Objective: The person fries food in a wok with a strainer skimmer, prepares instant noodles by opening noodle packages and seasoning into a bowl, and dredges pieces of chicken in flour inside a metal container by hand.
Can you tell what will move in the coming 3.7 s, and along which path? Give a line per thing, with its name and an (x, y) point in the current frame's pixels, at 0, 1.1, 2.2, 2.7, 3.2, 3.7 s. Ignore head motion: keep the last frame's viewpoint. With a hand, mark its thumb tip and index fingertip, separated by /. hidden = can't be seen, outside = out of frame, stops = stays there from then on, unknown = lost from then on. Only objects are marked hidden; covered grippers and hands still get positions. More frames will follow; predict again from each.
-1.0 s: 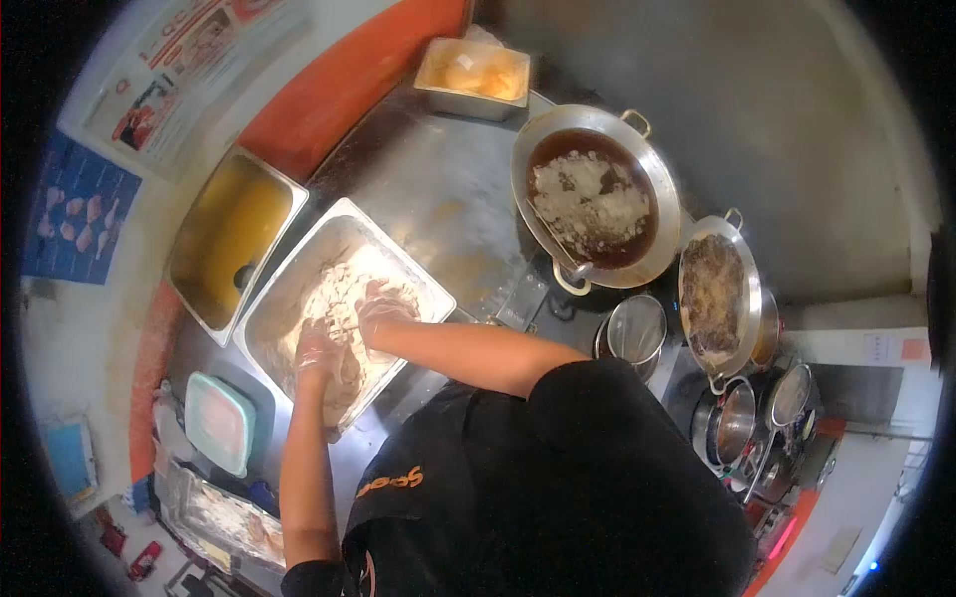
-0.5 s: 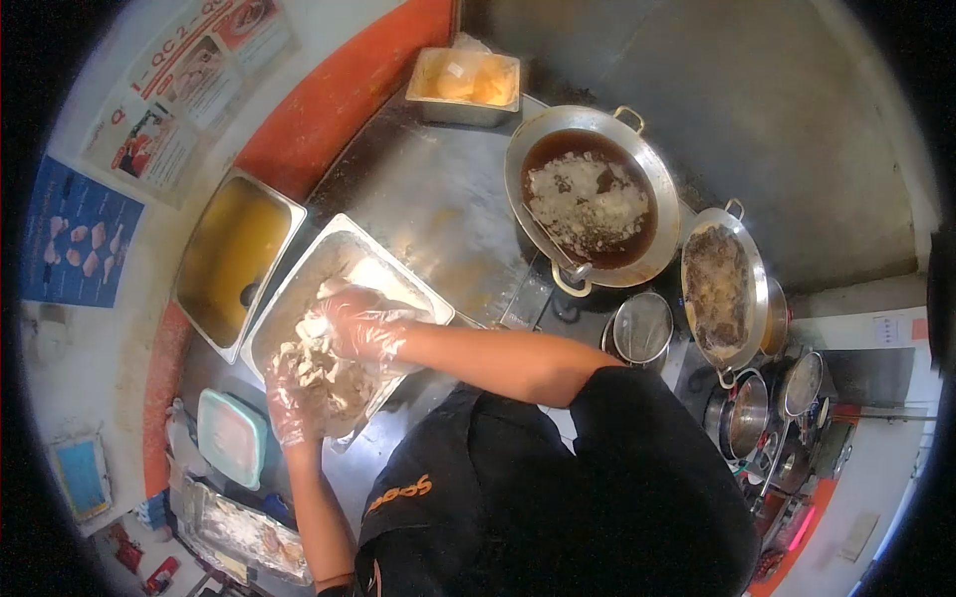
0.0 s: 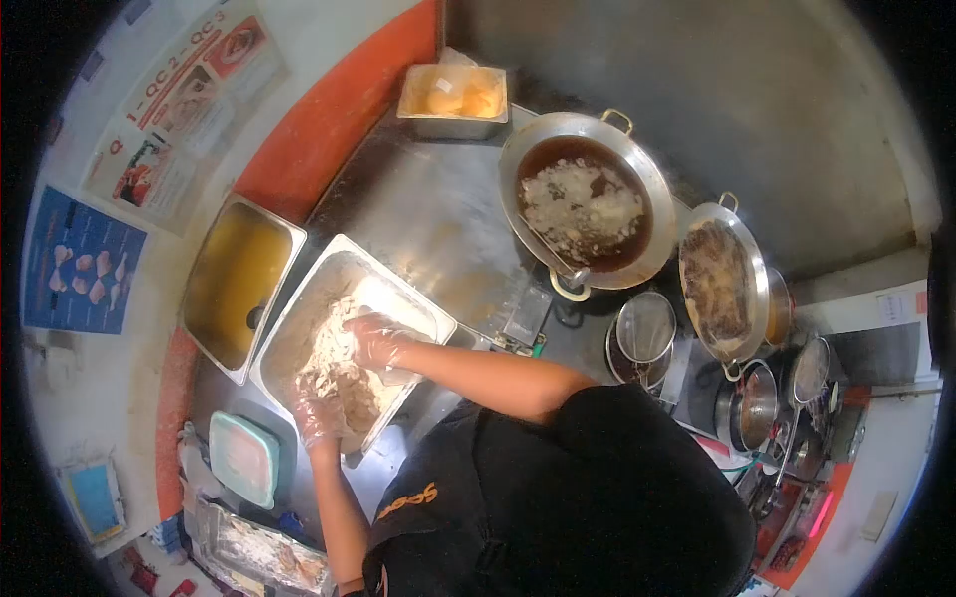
left hand: (335, 395)/(315, 376) (337, 390)/(319, 372) (340, 396)/(319, 370) (343, 401)/(323, 380) (346, 397)/(327, 376) (365, 393)/(341, 373)
right hand: (357, 351)/(346, 329) (368, 351)/(353, 330) (368, 341)/(363, 333) (371, 356)/(362, 335) (371, 356)/(363, 338) (368, 353)/(368, 344)

